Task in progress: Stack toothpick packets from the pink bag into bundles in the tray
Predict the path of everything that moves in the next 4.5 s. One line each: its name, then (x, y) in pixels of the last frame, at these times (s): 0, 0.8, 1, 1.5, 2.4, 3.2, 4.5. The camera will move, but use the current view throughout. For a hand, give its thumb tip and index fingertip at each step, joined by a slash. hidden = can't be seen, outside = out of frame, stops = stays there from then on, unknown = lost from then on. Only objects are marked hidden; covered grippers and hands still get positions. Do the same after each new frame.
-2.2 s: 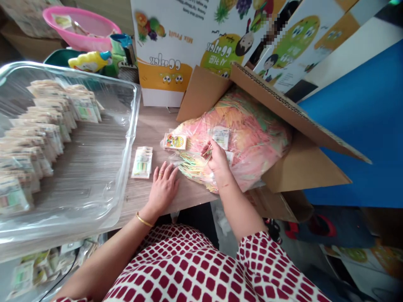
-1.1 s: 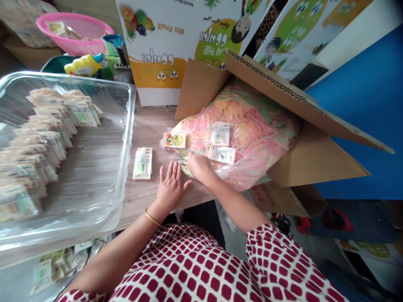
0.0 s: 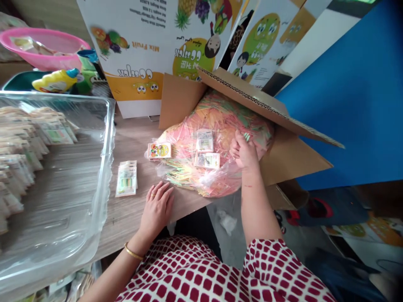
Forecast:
small clear printed packet: (205, 140) (221, 132) (212, 136) (170, 180) (172, 176) (169, 181) (171, 177)
bunch of thin colored sticks: (247, 137) (228, 138) (226, 145) (183, 176) (182, 172) (179, 180) (178, 175)
left hand: (172, 198)/(175, 190) (172, 198)/(176, 190) (168, 188)/(172, 178) (164, 175)/(170, 173) (170, 179)/(169, 181) (172, 185)/(171, 187) (170, 181)/(173, 180)
right hand: (234, 130)/(239, 145) (224, 138)/(223, 141) (212, 144)/(215, 152) (175, 175)/(179, 181) (174, 172)/(174, 172) (177, 185)/(169, 181) (174, 179)/(171, 174)

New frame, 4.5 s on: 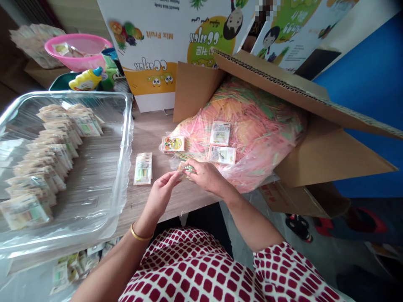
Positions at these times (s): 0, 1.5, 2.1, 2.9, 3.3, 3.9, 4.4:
small clear printed packet: (183, 170) (185, 171) (187, 171) (186, 171) (186, 168) (173, 167) (175, 170)
bunch of thin colored sticks: (190, 169) (191, 165) (194, 164) (198, 158) (190, 160) hidden hidden
left hand: (181, 173)/(185, 173) (183, 174)/(188, 173) (184, 173)/(188, 173) (184, 173)/(189, 173) (183, 170)/(189, 170) (168, 172)/(172, 172) (170, 171)/(176, 171)
right hand: (185, 172)/(183, 167) (201, 150)/(192, 163) (204, 148)/(197, 164) (190, 152)/(182, 165) (193, 149)/(177, 157) (184, 154)/(184, 158) (176, 157)/(174, 163)

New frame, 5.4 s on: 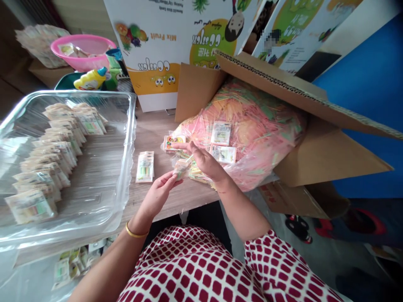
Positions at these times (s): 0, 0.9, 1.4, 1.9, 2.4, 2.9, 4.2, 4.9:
small clear printed packet: (182, 168) (184, 172) (182, 174) (180, 170) (170, 165) (144, 166) stops
small clear printed packet: (220, 133) (220, 133) (220, 133) (220, 133) (220, 133) (220, 133) (232, 127) (164, 188)
left hand: (179, 174)/(185, 170) (182, 176)/(189, 173) (179, 175)/(185, 171) (184, 180)/(185, 173) (163, 184)/(162, 178) (168, 193)/(154, 176) (164, 183)/(168, 176) (165, 187)/(168, 183)
right hand: (188, 144)/(169, 147) (187, 153)/(171, 152) (181, 161)/(175, 160) (185, 155)/(177, 147) (169, 162)/(169, 163) (176, 140)/(175, 144) (232, 133)/(230, 140) (187, 166)/(184, 167)

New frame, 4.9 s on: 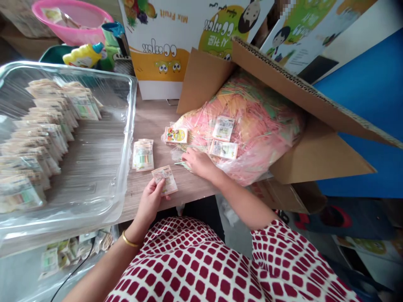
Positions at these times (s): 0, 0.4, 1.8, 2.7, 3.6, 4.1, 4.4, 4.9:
small clear printed packet: (164, 180) (173, 185) (183, 172) (183, 172) (185, 174) (185, 174) (185, 174) (172, 172)
left hand: (167, 179)/(168, 175) (174, 187)/(172, 191) (178, 175)/(182, 171) (180, 176)/(183, 171) (179, 176)/(183, 172) (179, 177)/(183, 173) (179, 177)/(183, 173) (173, 166)/(176, 169)
right hand: (188, 159)/(185, 160) (193, 154)/(191, 152) (191, 161)/(193, 160) (193, 153)/(188, 150) (192, 155)/(189, 154) (193, 162)/(190, 159) (192, 156)/(191, 157) (198, 146)/(195, 142)

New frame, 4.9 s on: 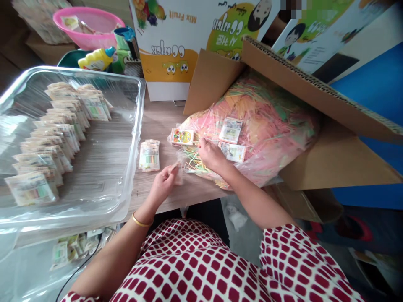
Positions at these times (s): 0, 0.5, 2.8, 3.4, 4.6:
small clear printed packet: (177, 174) (173, 171) (180, 161) (185, 162) (191, 163)
bunch of thin colored sticks: hidden hidden (203, 150) (212, 143) (198, 153)
left hand: (178, 168)/(181, 170) (175, 168)/(179, 170) (180, 164)/(180, 163) (181, 165)/(184, 164) (186, 165)/(191, 163)
right hand: (204, 148)/(201, 144) (192, 155)/(193, 153) (194, 151)/(194, 152) (219, 127)/(210, 147) (202, 139)/(191, 151)

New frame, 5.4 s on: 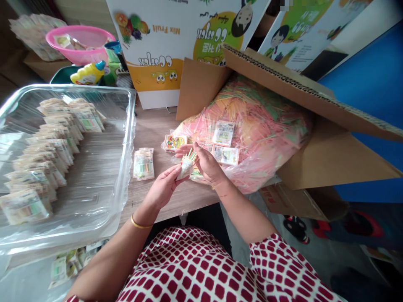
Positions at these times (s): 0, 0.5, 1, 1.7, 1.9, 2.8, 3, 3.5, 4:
small clear printed packet: (186, 168) (186, 163) (185, 164) (187, 168) (187, 168) (176, 166) (175, 167) (174, 167) (180, 169)
left hand: (182, 167)/(188, 163) (183, 162)/(188, 159) (180, 163)/(186, 160) (182, 166)/(188, 162) (182, 167)/(187, 164) (178, 173)/(182, 167) (175, 171)/(180, 168) (172, 173)/(179, 169) (179, 177)/(184, 170)
right hand: (193, 142)/(178, 151) (188, 146)/(176, 151) (215, 136)/(198, 136) (196, 147)/(181, 144) (193, 147)/(181, 150) (193, 164)/(191, 165) (194, 166)/(191, 166) (194, 153)/(190, 156) (188, 160)/(176, 155)

